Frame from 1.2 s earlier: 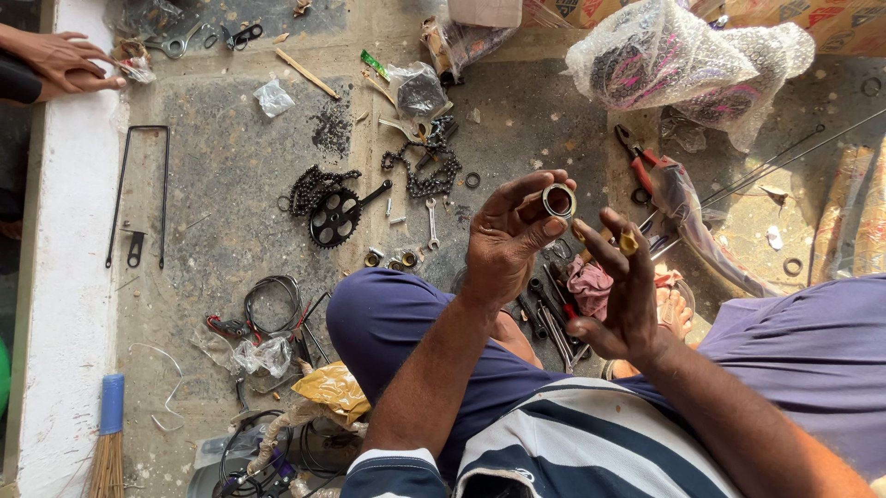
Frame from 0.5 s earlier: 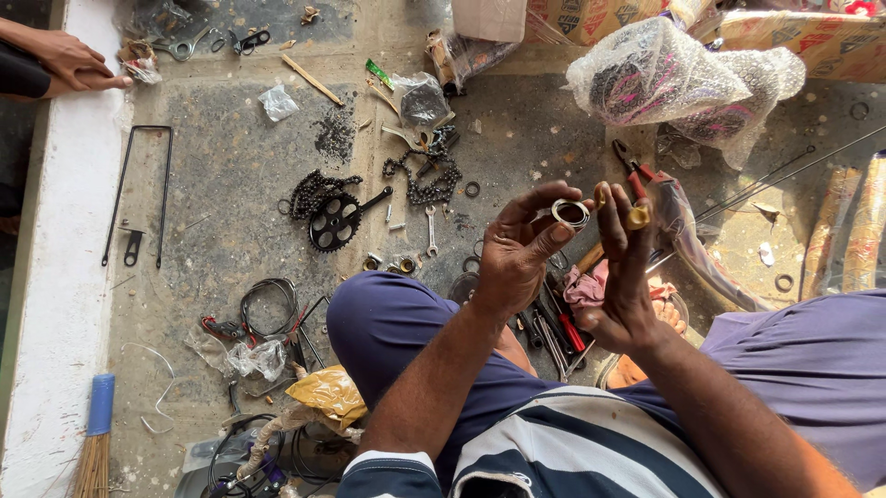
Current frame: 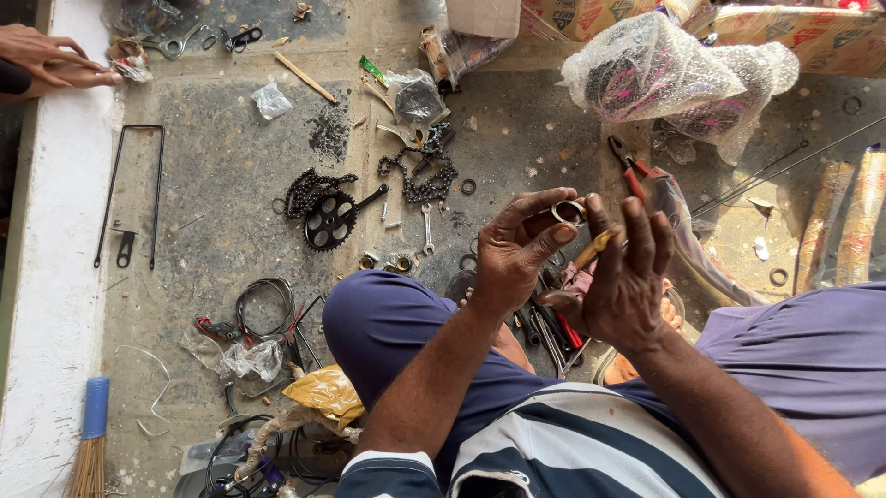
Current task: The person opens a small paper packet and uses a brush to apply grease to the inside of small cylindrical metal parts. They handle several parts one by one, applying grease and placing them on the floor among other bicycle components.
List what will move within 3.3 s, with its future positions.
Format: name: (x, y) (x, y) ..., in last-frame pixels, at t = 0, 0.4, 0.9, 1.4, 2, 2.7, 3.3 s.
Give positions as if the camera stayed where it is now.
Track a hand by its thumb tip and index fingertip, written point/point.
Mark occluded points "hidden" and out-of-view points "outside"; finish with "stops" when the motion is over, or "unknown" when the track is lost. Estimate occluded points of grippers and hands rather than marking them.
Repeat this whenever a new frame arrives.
right hand: (546, 301)/(610, 215) (576, 305)/(644, 207) (598, 247)/(639, 170) (564, 288)/(643, 228) (560, 286)/(626, 224) (634, 324)/(646, 217) (566, 314)/(625, 208)

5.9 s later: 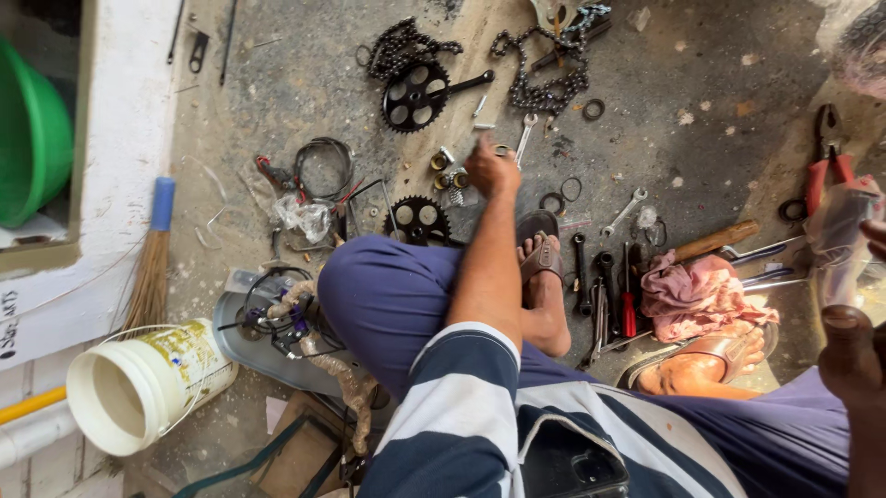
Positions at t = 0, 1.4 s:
left hand: (512, 156)/(491, 136) (651, 111)/(647, 121)
right hand: (841, 296)/(852, 275) (800, 331)/outside

